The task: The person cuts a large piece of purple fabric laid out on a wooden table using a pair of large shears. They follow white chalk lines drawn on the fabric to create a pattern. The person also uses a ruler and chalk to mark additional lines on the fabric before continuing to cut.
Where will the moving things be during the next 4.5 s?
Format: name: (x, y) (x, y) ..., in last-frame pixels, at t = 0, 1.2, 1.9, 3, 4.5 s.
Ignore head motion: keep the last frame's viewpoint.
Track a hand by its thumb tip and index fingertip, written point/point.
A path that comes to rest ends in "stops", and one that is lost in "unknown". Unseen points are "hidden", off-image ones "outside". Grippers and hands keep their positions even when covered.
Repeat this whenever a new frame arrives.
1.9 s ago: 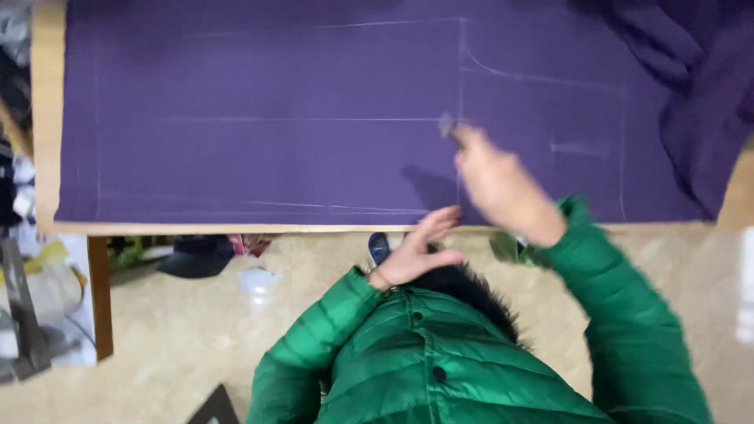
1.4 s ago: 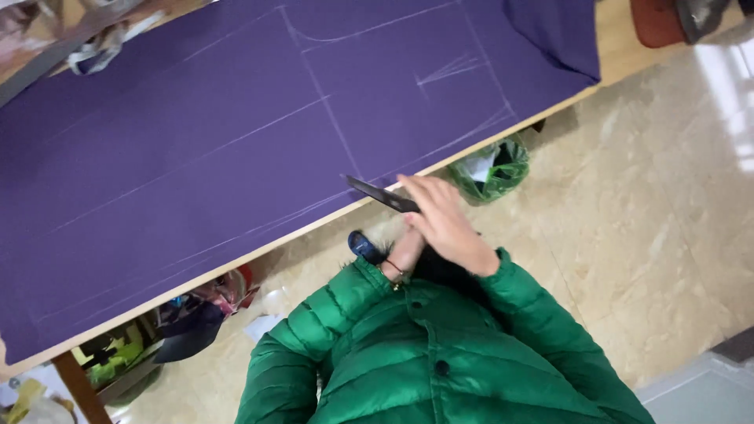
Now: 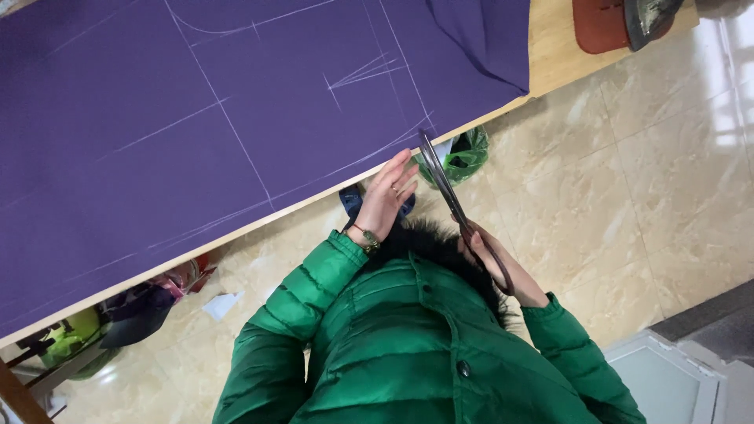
large tailor's shears: (457, 210) (437, 188) (424, 161) (415, 129) (405, 77)
left hand: (400, 168)/(408, 150) (399, 156)/(409, 143) (397, 154)/(405, 144) (396, 152)/(405, 143) (388, 148)/(406, 144)
right hand: (471, 228)/(453, 219) (444, 200)/(426, 204) (429, 171)/(417, 186) (414, 137)/(414, 161) (401, 82)/(408, 118)

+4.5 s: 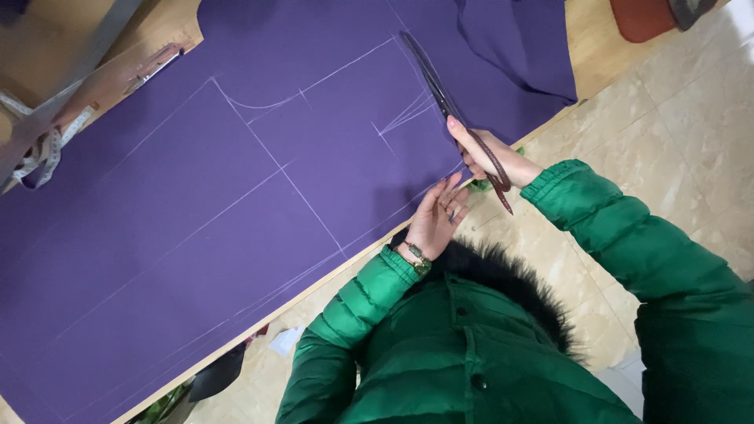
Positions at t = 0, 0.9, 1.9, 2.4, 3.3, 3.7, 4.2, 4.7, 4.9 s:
large tailor's shears: (451, 115) (440, 98) (467, 45) (471, 37) (477, 25) stops
white tailor's chalk: hidden hidden hidden hidden outside (219, 294) (403, 157) (430, 170) (423, 166)
clear pink plastic ruler: (82, 104) (82, 104) (82, 104) (82, 104) (82, 104) (82, 104) (82, 104) (51, 67) (154, 69)
left hand: (443, 183)/(457, 174) (440, 181)/(457, 174) (388, 206)/(410, 185) (179, 408)/(178, 403) outside (218, 294)/(213, 290) (80, 101)/(70, 83) (99, 75)/(42, 57) (192, 77)/(170, 32)
right hand: (447, 120)/(458, 150) (433, 102)/(447, 136) (478, 80)/(490, 40) (396, 58)/(392, 32) (230, 265)/(212, 250) (229, 290)/(205, 274) (408, 159)/(410, 151) (435, 172)/(437, 166) (427, 167)/(429, 163)

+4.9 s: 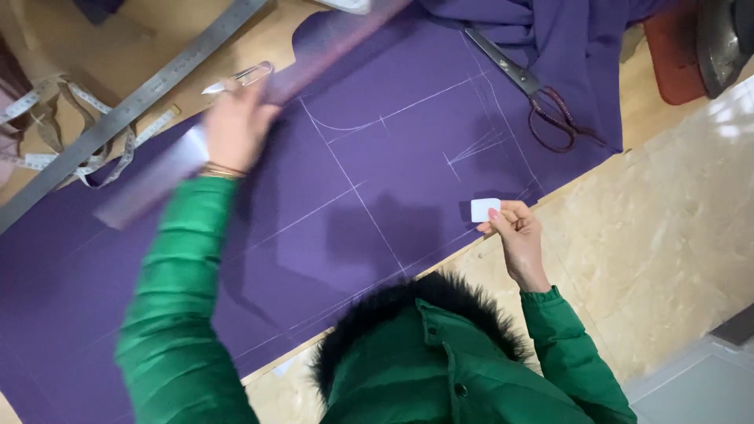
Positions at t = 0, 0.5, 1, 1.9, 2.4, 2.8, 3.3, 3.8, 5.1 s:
white tailor's chalk: (485, 210) (478, 206) (465, 185) (411, 127) (384, 102) (394, 96) (473, 50) (428, 176) outside
clear pink plastic ruler: (259, 104) (319, 132) (310, 137) (305, 128) (302, 129) (302, 130) (301, 130) (311, 174) (298, 261)
left hand: (276, 109)/(266, 68) (340, 125)/(345, 104) (339, 124)/(342, 108) (338, 116)/(340, 99) (337, 117)/(341, 99) (337, 118)/(341, 100) (336, 116)/(340, 99) (345, 165)/(347, 142) outside
right hand: (490, 211)/(491, 208) (483, 208)/(486, 201) (465, 193)/(472, 181) (418, 132)/(417, 131) (390, 106)/(391, 108) (401, 95)/(405, 102) (497, 43)/(489, 60) (439, 175)/(444, 176) (304, 274)/(289, 250)

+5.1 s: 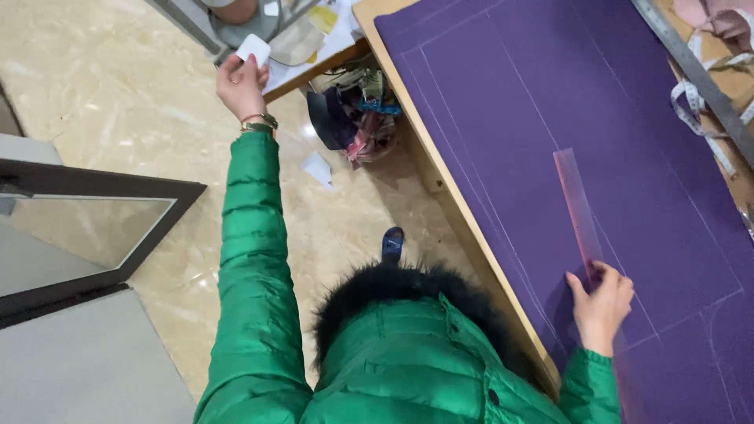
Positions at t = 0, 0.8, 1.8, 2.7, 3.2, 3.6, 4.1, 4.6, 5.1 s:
white tailor's chalk: (252, 51) (251, 35) hidden hidden hidden hidden hidden hidden hidden
clear pink plastic ruler: (595, 277) (625, 305) outside stops
purple fabric: (601, 224) (601, 224) (601, 224) (601, 224) (587, 296) (594, 302) (602, 307) (608, 310) (616, 314)
left hand: (251, 57)/(240, 56) (284, 79)/(288, 83) (610, 372)/(615, 367) outside outside outside outside stops
right hand: (569, 275)/(598, 264) (594, 294)/(599, 302) outside outside outside outside outside outside outside

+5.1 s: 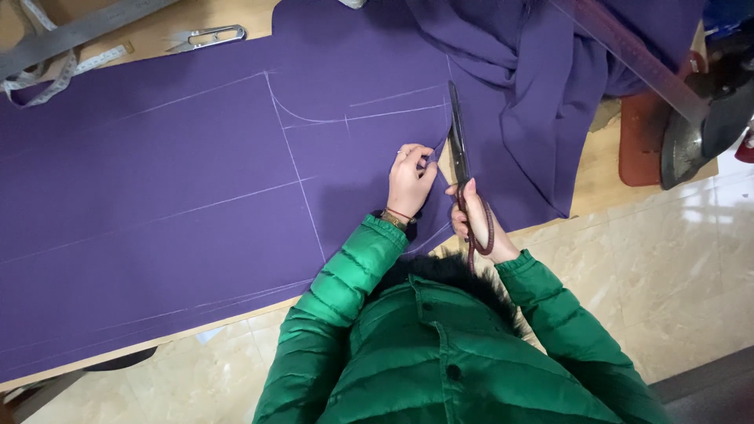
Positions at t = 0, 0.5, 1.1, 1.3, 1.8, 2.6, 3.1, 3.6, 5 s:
large tailor's shears: (462, 172) (470, 180) (544, 72) (546, 60) (540, 50) (531, 52) (522, 53) (517, 60) (497, 63)
purple fabric: (300, 180) (303, 180) (316, 174) stops
left hand: (432, 165)/(432, 155) (434, 164)/(433, 153) (455, 159)/(445, 130) (455, 158)/(445, 131) (457, 159)/(446, 130) stops
right hand: (474, 178)/(446, 193) (491, 178)/(455, 194) (569, 64)/(542, 93) (567, 48)/(545, 82) (566, 44)/(550, 69) (555, 55)/(561, 64) (551, 46)/(538, 69) (537, 59)/(559, 67) (521, 39)/(503, 83)

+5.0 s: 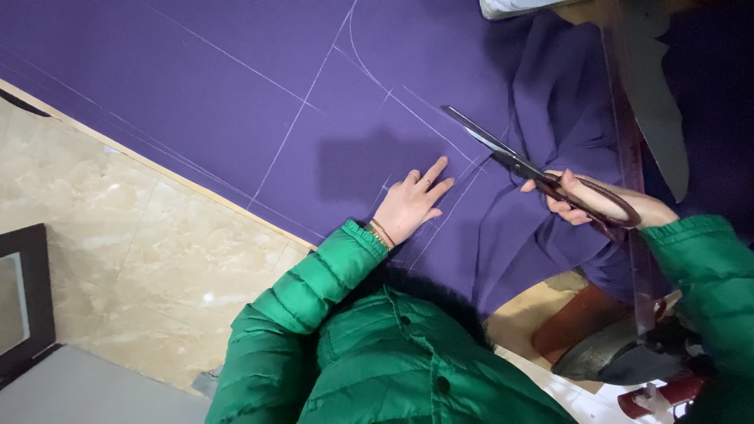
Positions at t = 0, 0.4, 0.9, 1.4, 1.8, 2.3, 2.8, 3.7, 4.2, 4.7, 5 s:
large tailor's shears: (531, 172) (526, 170) (513, 156) (504, 150) (487, 137) (482, 133) (463, 121) (438, 126) (412, 127) (392, 118) (391, 128)
left hand: (438, 214)/(451, 180) (438, 214)/(450, 180) (438, 213)/(450, 180) (437, 214)/(449, 181) (438, 213)/(449, 181) (436, 213)/(450, 180) (436, 212)/(450, 179) (427, 208)/(447, 189) (431, 204)/(447, 197) (441, 211)/(442, 209) (419, 236)/(441, 215)
right hand: (564, 173)/(521, 191) (544, 178)/(535, 200) (529, 167)/(517, 185) (507, 165)/(531, 179) (499, 148)/(498, 167) (488, 143)/(498, 160) (470, 132)/(492, 156) (445, 142)/(462, 164) (410, 142)/(426, 173) (377, 125)/(397, 168) (385, 146)/(389, 175)

